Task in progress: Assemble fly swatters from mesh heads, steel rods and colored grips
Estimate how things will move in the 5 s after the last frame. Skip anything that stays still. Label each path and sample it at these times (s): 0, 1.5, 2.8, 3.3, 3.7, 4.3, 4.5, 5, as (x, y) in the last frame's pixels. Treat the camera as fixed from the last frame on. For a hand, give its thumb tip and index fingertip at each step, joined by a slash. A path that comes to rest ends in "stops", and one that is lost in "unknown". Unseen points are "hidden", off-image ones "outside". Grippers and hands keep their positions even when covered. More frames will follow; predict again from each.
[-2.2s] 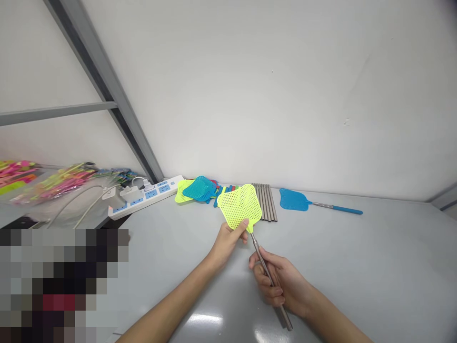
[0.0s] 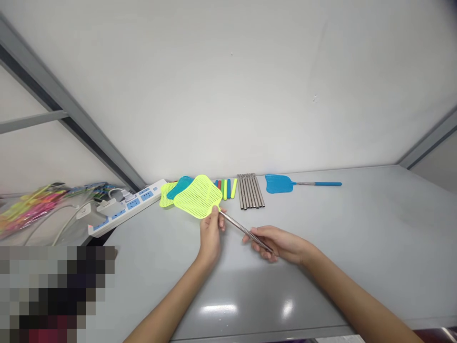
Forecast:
neon yellow mesh swatter head: (198, 197) (199, 215) (200, 217) (206, 220) (224, 210) (232, 202) (227, 203) (224, 203)
steel rod: (246, 232) (254, 222) (257, 220) (255, 209) (273, 203) (279, 199) (275, 199) (271, 199)
left hand: (218, 207)/(227, 212) (223, 213)/(236, 211) (221, 213)/(233, 217) (230, 215)/(236, 211) (233, 216)/(232, 205) (224, 210)/(229, 204) (219, 210)/(225, 207) (215, 210)/(219, 208)
right hand: (255, 229)/(247, 242) (266, 222)/(261, 230) (270, 214)/(262, 220) (279, 203)/(273, 201) (295, 195)/(292, 197) (303, 191)/(298, 191) (300, 191)/(294, 190) (296, 192)/(290, 190)

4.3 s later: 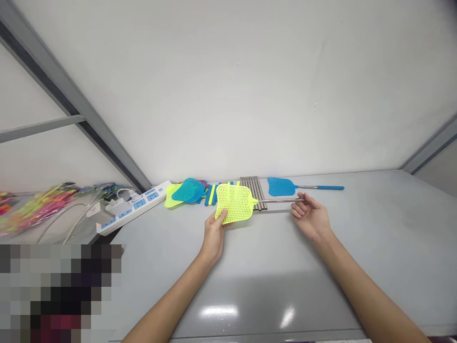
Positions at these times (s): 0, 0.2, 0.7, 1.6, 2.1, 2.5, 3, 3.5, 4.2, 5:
neon yellow mesh swatter head: (235, 203) (231, 204) (228, 204) (236, 223) (237, 230) (237, 232) (239, 235) (238, 235) (237, 234) (248, 222)
steel rod: (281, 201) (277, 201) (273, 201) (284, 204) (282, 193) (267, 181) (269, 188) (270, 190) (267, 186) (283, 168)
left hand: (227, 211)/(232, 205) (222, 210)/(228, 208) (218, 210)/(222, 208) (230, 224)/(233, 216) (234, 223)/(241, 217) (235, 222)/(241, 217) (237, 222)/(241, 218) (238, 221)/(241, 220) (236, 220)/(243, 219) (236, 220)/(242, 214)
right hand: (305, 194)/(300, 194) (302, 194)/(296, 193) (298, 194)/(292, 192) (308, 191)/(304, 188) (291, 178)/(293, 178) (267, 160)/(273, 173) (271, 166)/(276, 180) (271, 173)/(277, 185) (267, 167)/(274, 179) (287, 147)/(292, 156)

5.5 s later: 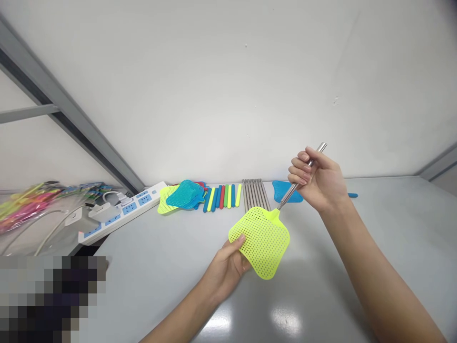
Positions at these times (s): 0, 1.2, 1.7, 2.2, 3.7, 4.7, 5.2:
neon yellow mesh swatter head: (260, 241) (265, 241) (264, 241) (259, 240) (251, 239) (241, 254) (242, 254)
steel rod: (302, 176) (312, 175) (309, 175) (304, 176) (297, 177) (295, 191) (294, 193)
left hand: (245, 238)/(251, 226) (246, 238)/(256, 232) (246, 238)/(257, 231) (243, 237)/(248, 222) (243, 236)/(251, 226) (246, 239)/(243, 235) (244, 237)/(244, 231)
right hand: (307, 149)/(312, 160) (324, 141)/(322, 160) (324, 141)/(318, 158) (317, 143)/(314, 160) (315, 142)/(313, 154) (311, 151)/(316, 179) (311, 154)/(314, 182)

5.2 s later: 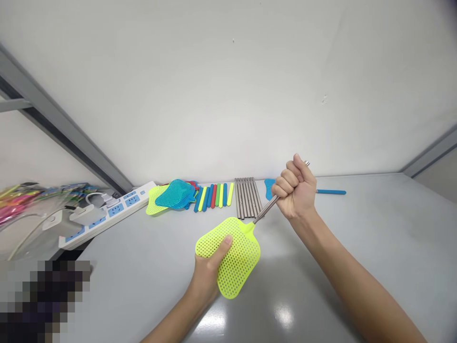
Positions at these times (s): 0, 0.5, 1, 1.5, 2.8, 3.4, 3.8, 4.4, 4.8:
neon yellow mesh swatter head: (230, 254) (229, 252) (229, 246) (225, 236) (225, 245) stops
left hand: (232, 238)/(233, 231) (230, 235)/(235, 228) (224, 230)/(230, 223) (218, 226)/(224, 216) (223, 228)/(226, 222) (222, 230)/(226, 223) (220, 230)/(225, 223) stops
right hand: (297, 154)/(300, 181) (296, 157)/(299, 181) (293, 154)/(298, 171) (296, 154)/(304, 168) (297, 158)/(305, 177) (297, 157)/(305, 176) (295, 158)/(304, 176) (300, 156)/(308, 173) (299, 157)/(307, 174)

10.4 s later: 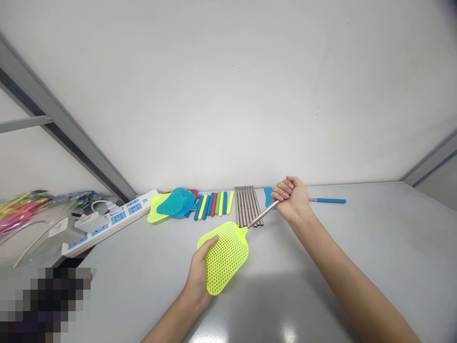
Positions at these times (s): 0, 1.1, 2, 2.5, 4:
neon yellow mesh swatter head: (224, 255) (222, 253) (212, 245) (209, 256) (207, 255)
steel rod: (271, 208) (269, 210) (264, 222) (258, 239) (260, 239)
left hand: (221, 239)/(226, 236) (217, 236)/(224, 236) (201, 221)/(205, 220) (211, 228)/(212, 232) (233, 247)/(240, 244)
right hand: (286, 177)/(294, 189) (284, 183)/(291, 194) (282, 206)/(280, 214) (276, 223)/(269, 235) (277, 222)/(270, 234)

